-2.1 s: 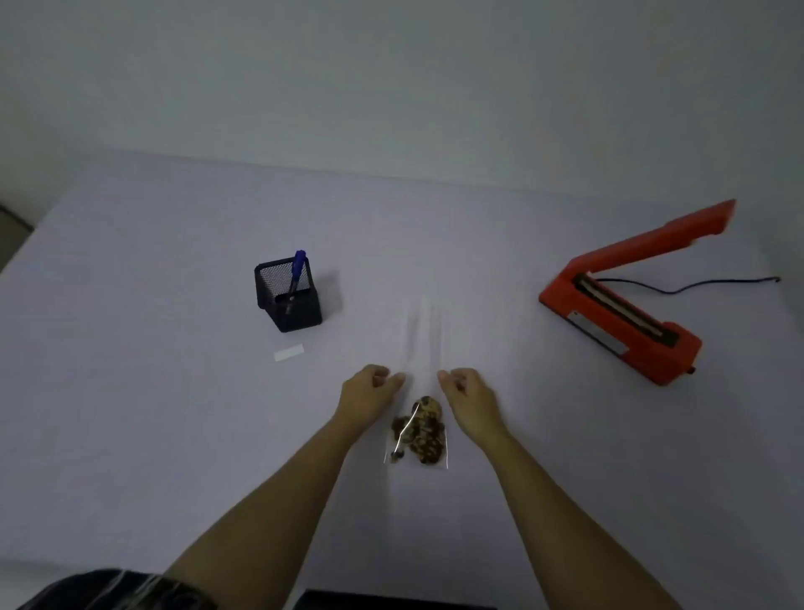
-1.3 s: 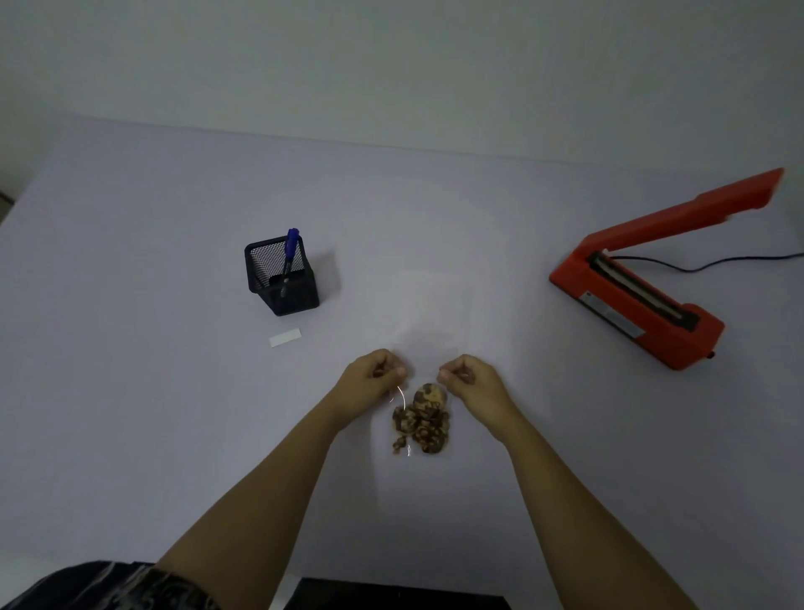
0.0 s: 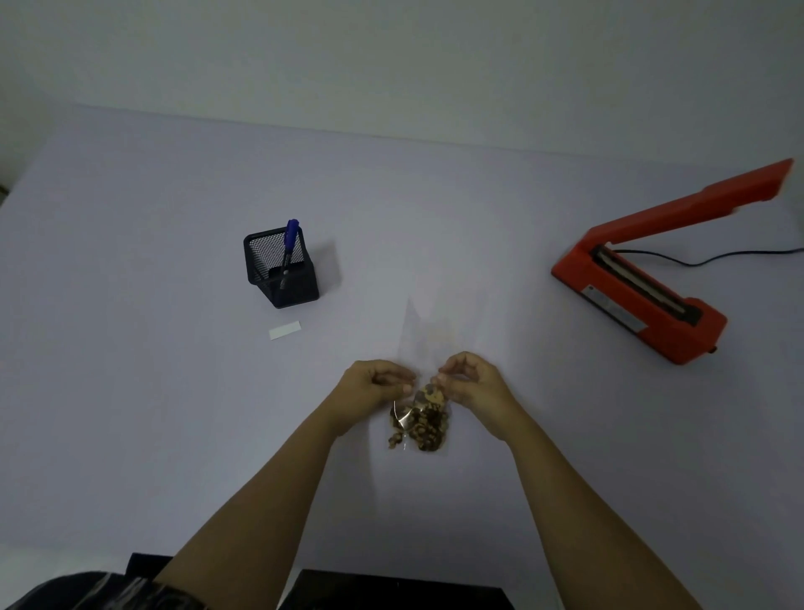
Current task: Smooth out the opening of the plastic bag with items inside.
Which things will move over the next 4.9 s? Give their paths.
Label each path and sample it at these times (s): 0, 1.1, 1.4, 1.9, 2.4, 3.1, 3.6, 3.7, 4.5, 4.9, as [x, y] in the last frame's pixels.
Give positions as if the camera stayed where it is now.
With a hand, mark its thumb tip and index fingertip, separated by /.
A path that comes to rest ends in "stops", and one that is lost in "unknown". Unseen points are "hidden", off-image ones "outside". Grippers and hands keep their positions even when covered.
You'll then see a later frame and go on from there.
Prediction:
left hand: [409, 390]/[414, 378] [407, 371]/[413, 370] [411, 364]/[410, 366] [412, 376]/[414, 361] [414, 368]/[414, 360] [421, 368]/[422, 303] [420, 364]/[423, 311] [419, 367]/[424, 337] [419, 370]/[428, 295] [419, 369]/[418, 286]
right hand: [436, 382]/[442, 372] [438, 370]/[431, 368] [446, 366]/[439, 367] [448, 371]/[436, 356] [442, 362]/[435, 350] [435, 363]/[444, 304] [437, 361]/[440, 318] [439, 361]/[434, 335] [435, 363]/[442, 296] [433, 365]/[457, 293]

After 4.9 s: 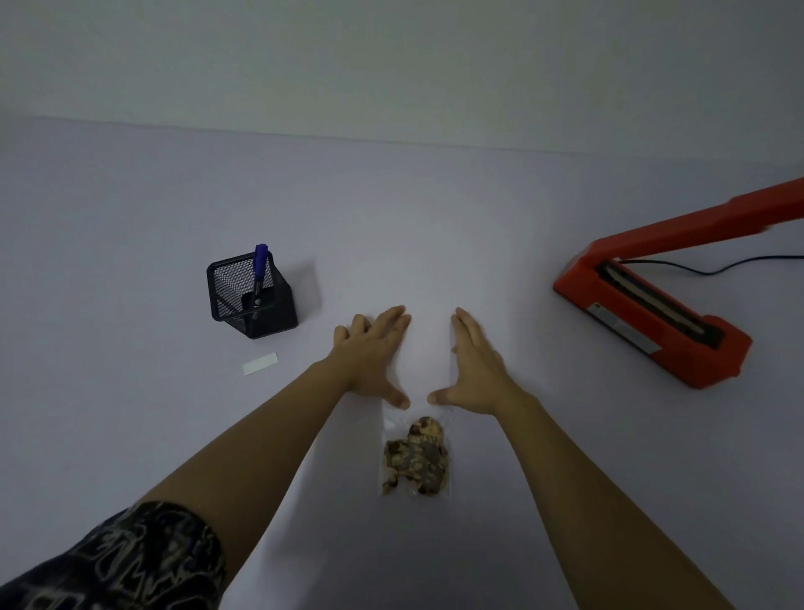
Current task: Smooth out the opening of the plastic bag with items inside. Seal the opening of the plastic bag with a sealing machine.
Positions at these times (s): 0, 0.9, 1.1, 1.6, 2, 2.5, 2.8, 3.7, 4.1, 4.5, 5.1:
clear plastic bag of nuts: [418, 419] [417, 417] [418, 415] [418, 416] [418, 417] [418, 416] [419, 416] [419, 416] [420, 417] [421, 416] [425, 434]
left hand: [410, 403]/[407, 309] [409, 400]/[405, 305] [410, 398]/[400, 305] [400, 404]/[399, 396] [406, 406]/[405, 403] [406, 407]/[405, 404] [404, 402]/[410, 374] [403, 356]/[405, 323] [410, 355]/[394, 320] [407, 356]/[390, 325] [406, 356]/[396, 335]
right hand: [425, 398]/[450, 315] [429, 398]/[451, 308] [429, 396]/[455, 306] [433, 398]/[424, 396] [432, 400]/[425, 398] [428, 398]/[419, 392] [429, 395]/[422, 376] [439, 355]/[442, 323] [438, 352]/[452, 320] [439, 352]/[457, 320] [439, 354]/[444, 334]

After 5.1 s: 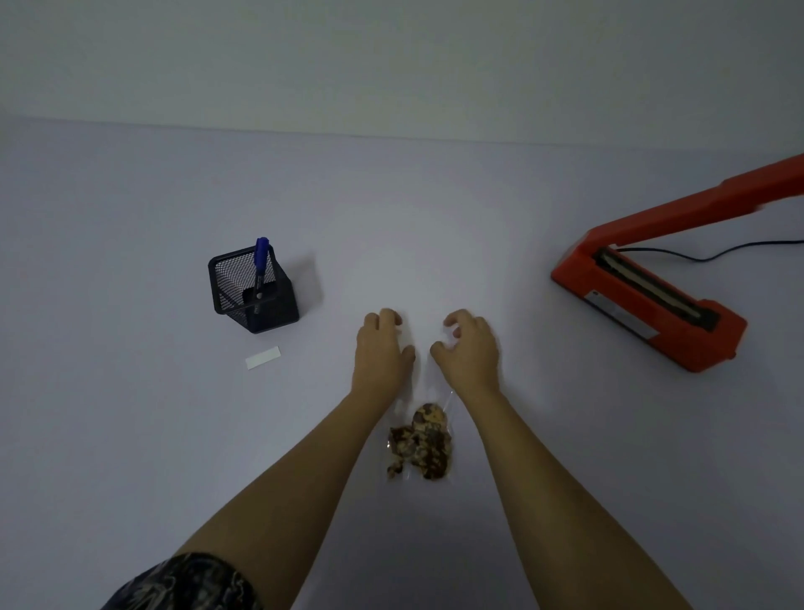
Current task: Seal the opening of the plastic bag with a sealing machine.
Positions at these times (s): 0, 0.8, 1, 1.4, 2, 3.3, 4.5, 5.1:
clear plastic bag of nuts: [423, 405] [423, 405] [423, 405] [423, 405] [423, 405] [474, 399] [604, 442] [597, 442]
red heat sealer: [649, 303] [649, 303] [658, 295] [663, 327] [670, 358] stops
left hand: [407, 347]/[397, 327] [545, 300]/[540, 278] [597, 286]/[578, 249] [584, 305]/[584, 275] [476, 325]/[458, 296] [485, 374]/[488, 371] [615, 392]/[619, 413] [607, 388]/[613, 410]
right hand: [440, 344]/[444, 325] [645, 346]/[668, 323] [676, 353]/[751, 315] [697, 394]/[732, 361] [587, 408]/[594, 381] [536, 355]/[530, 348] outside outside/[788, 201]

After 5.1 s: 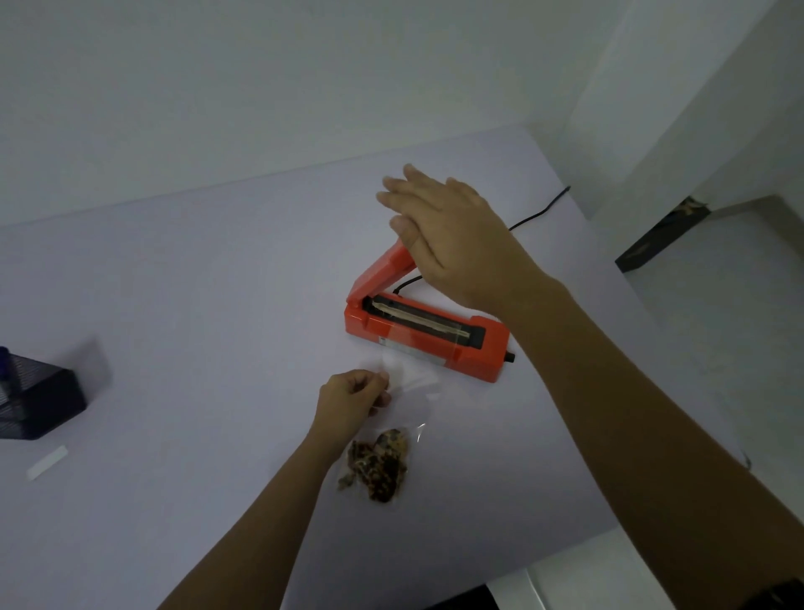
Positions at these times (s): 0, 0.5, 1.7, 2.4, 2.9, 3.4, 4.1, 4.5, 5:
right hand: [401, 216]/[385, 190] [467, 266]/[460, 252] [485, 318]/[476, 304] [487, 320]/[477, 305] [487, 317]/[475, 304] [487, 318]/[476, 304] [486, 316]/[478, 299] [472, 334]/[482, 287] [367, 243]/[402, 164]

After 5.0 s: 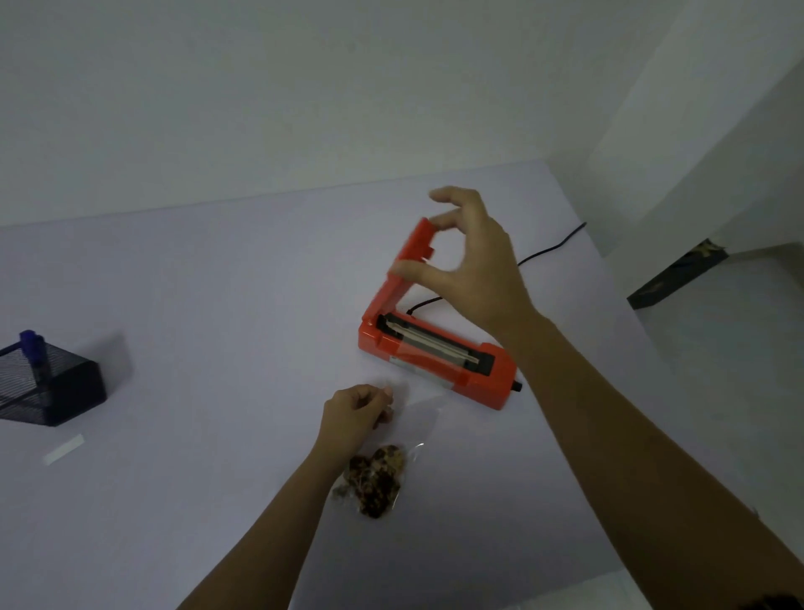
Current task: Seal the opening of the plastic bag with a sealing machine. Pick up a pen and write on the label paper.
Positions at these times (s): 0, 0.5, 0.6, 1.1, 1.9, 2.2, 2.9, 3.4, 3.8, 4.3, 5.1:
clear plastic bag of nuts: [394, 435] [395, 435] [397, 435] [410, 424] [424, 417] [425, 417] [440, 412] [373, 428] [448, 419] [381, 426] [311, 486]
left hand: [386, 389]/[391, 410] [391, 388]/[396, 390] [395, 376]/[400, 383] [412, 352]/[410, 366] [412, 349]/[415, 363] [414, 350]/[416, 359] [444, 360]/[436, 359] [455, 369]/[448, 364] [434, 352]/[430, 347] [339, 365]/[343, 375] [287, 395]/[271, 399]
right hand: [391, 268]/[429, 197] [449, 338]/[479, 282] [457, 386]/[493, 315] [460, 392]/[492, 332] [460, 391]/[493, 328] [461, 391]/[494, 328] [461, 390]/[493, 327] [461, 390]/[493, 327] [461, 390]/[494, 328] [382, 476]/[389, 427] [321, 505]/[347, 453]

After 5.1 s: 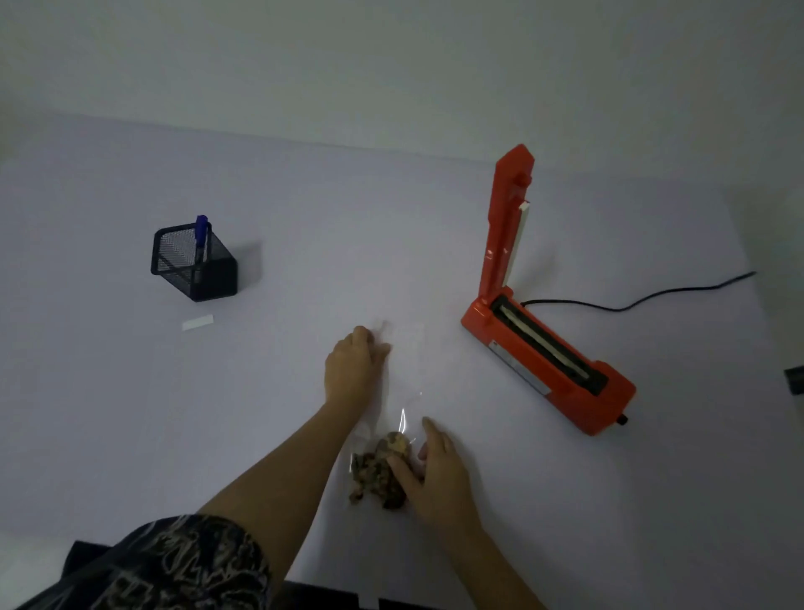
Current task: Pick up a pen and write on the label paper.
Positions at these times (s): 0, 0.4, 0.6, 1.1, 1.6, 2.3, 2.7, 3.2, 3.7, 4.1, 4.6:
clear plastic bag of nuts: [391, 431] [309, 448] stops
blue marker pen: [200, 245] [200, 245] [200, 245] [195, 234] [193, 175] [279, 217] [278, 238] [262, 319] [262, 329] [269, 332] [263, 336]
small blue pen cap: hidden hidden hidden hidden [153, 219] [243, 256] [172, 344] [129, 365] stops
white paper label: [197, 322] [197, 322] [197, 322] [197, 322] [197, 322] [197, 322] [197, 322] [197, 322] [205, 319] [227, 336] [222, 339]
left hand: [385, 342]/[369, 341] [208, 299]/[201, 290] [126, 255]/[121, 247] [149, 244]/[181, 260] [151, 224]/[159, 212] [214, 248]/[227, 270] [163, 348]/[166, 355] [126, 369]/[130, 358] [189, 340]/[191, 320] [213, 339]/[216, 332] [212, 346]/[213, 335]
right hand: [392, 452]/[424, 416] [290, 342]/[288, 334] [226, 243]/[227, 239] [178, 212]/[191, 203] [200, 110]/[212, 106] [267, 212]/[250, 234] [259, 215]/[239, 250] [218, 301]/[221, 324] [215, 302]/[229, 324] [218, 308]/[229, 327] [214, 315]/[225, 332]

